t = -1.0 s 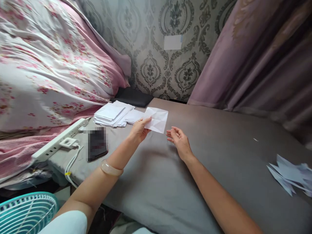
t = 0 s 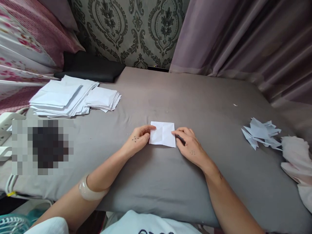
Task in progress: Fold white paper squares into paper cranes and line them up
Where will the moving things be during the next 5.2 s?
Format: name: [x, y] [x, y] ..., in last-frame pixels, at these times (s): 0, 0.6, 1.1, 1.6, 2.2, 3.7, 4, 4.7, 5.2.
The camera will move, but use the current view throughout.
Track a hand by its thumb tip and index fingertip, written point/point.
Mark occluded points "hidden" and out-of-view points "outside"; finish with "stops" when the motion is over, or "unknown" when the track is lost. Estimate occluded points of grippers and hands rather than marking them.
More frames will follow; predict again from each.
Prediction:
white paper square: [163, 134] [162, 129] [163, 127] [163, 127] [163, 128] [165, 130] [164, 130] [165, 127] [165, 127]
left hand: [150, 136]/[157, 129] [153, 135]/[155, 133] [153, 128]/[149, 132] [151, 128]/[155, 123] [160, 136]/[162, 130] [158, 129]/[159, 134] [155, 137]/[160, 135] [160, 128]/[156, 133] [160, 130]/[156, 131]
right hand: [179, 139]/[171, 134] [180, 142]/[170, 134] [172, 129]/[174, 134] [173, 130]/[174, 130] [175, 134]/[168, 127] [173, 138]/[164, 132] [168, 138]/[164, 135] [168, 131]/[170, 135] [168, 131]/[170, 135]

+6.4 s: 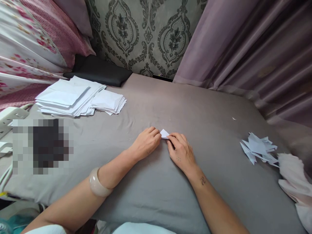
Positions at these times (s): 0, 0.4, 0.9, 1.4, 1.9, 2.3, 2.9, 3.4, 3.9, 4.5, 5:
white paper square: [164, 134] [164, 134] [163, 134] [163, 134] [164, 134] [162, 134] [158, 134] [167, 137] [171, 130] [169, 134] [170, 135]
left hand: [160, 138]/[159, 141] [159, 136]/[157, 139] [159, 135]/[156, 137] [157, 135]/[155, 136] [154, 138]/[161, 138] [156, 144]/[156, 146] [160, 139]/[158, 135] [162, 140]/[163, 139] [169, 135]/[168, 131] stops
right hand: [169, 142]/[165, 138] [169, 137]/[168, 137] [168, 134]/[169, 138] [168, 135]/[171, 138] [171, 137]/[163, 135] [170, 141]/[163, 137] [172, 140]/[165, 138] [175, 139]/[170, 135] [174, 139]/[173, 131] [172, 142]/[172, 133] [174, 139]/[176, 135]

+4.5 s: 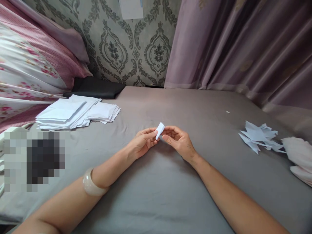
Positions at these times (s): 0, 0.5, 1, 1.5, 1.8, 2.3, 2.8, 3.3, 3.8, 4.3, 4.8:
white paper square: [160, 131] [161, 132] [161, 131] [161, 131] [161, 131] [162, 131] [165, 135] [164, 136] [161, 136] [164, 136] [154, 135]
left hand: [160, 131]/[160, 130] [160, 132]/[160, 131] [160, 132]/[160, 131] [161, 133]/[162, 132] [161, 133]/[162, 132] [160, 132]/[160, 130] [162, 131]/[162, 126] [159, 136]/[161, 129] [160, 133]/[160, 134] [156, 133]/[155, 134] [153, 129]/[149, 127]
right hand: [162, 137]/[163, 130] [164, 134]/[167, 131] [165, 133]/[165, 131] [165, 132]/[165, 131] [166, 131]/[165, 131] [167, 131]/[166, 131] [164, 133]/[165, 133] [167, 131]/[168, 131] [165, 133]/[166, 129] [171, 127]/[174, 124] [168, 134]/[162, 129]

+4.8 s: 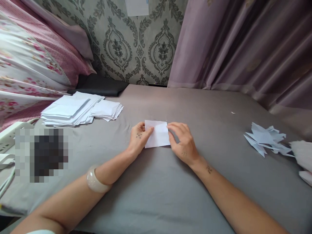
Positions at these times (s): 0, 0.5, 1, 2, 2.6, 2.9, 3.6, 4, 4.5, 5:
left hand: [156, 128]/[152, 126] [149, 131]/[145, 119] [150, 131]/[148, 127] [157, 137]/[155, 138] [157, 137]/[155, 137] [157, 137]/[155, 137] [152, 137]/[155, 138] [157, 136]/[156, 129] [157, 140]/[161, 142] [154, 143]/[167, 141]
right hand: [171, 134]/[166, 128] [160, 146]/[160, 139] [165, 141]/[162, 140] [166, 139]/[167, 143] [170, 138]/[169, 140] [168, 139]/[161, 138] [169, 145]/[158, 142] [167, 144]/[158, 143] [174, 147]/[167, 149] [179, 146]/[173, 150]

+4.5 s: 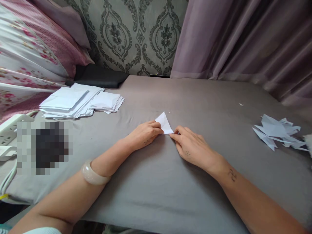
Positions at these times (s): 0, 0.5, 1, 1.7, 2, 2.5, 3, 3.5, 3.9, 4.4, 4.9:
white paper square: [164, 125] [164, 125] [163, 124] [162, 125] [160, 116] [162, 125] [160, 122] [161, 123] [160, 122] [161, 122] [164, 123]
left hand: [161, 132]/[164, 136] [157, 136]/[170, 134] [156, 136]/[163, 138] [155, 133]/[160, 138] [158, 126]/[161, 113] [163, 136]/[157, 137] [164, 131]/[158, 133] [162, 129]/[157, 132] [151, 130]/[157, 132] [162, 130]/[160, 132] [162, 133]/[164, 137]
right hand: [178, 140]/[171, 143] [184, 139]/[177, 143] [181, 140]/[171, 139] [167, 132]/[169, 130] [173, 126]/[169, 127] [171, 134]/[170, 135] [170, 131]/[172, 132] [171, 137]/[165, 138] [173, 139]/[164, 137] [172, 139]/[163, 136] [183, 137]/[175, 141]

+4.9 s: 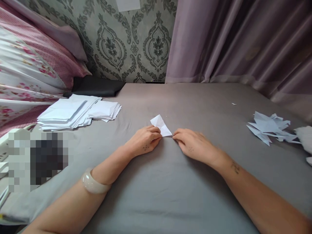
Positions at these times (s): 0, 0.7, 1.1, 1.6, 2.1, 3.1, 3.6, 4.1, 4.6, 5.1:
left hand: [160, 137]/[162, 140] [158, 138]/[168, 138] [161, 136]/[163, 137] [159, 137]/[162, 140] [159, 138]/[163, 138] [157, 128]/[157, 117] [163, 143]/[157, 142] [162, 135]/[161, 134] [151, 135]/[163, 129] [162, 136]/[161, 136]
right hand: [181, 139]/[173, 144] [180, 130]/[175, 131] [174, 133]/[172, 135] [169, 132]/[169, 134] [170, 132]/[171, 131] [170, 130]/[166, 130] [171, 140]/[171, 142] [172, 136]/[171, 138] [173, 142]/[166, 141] [174, 145]/[167, 145]

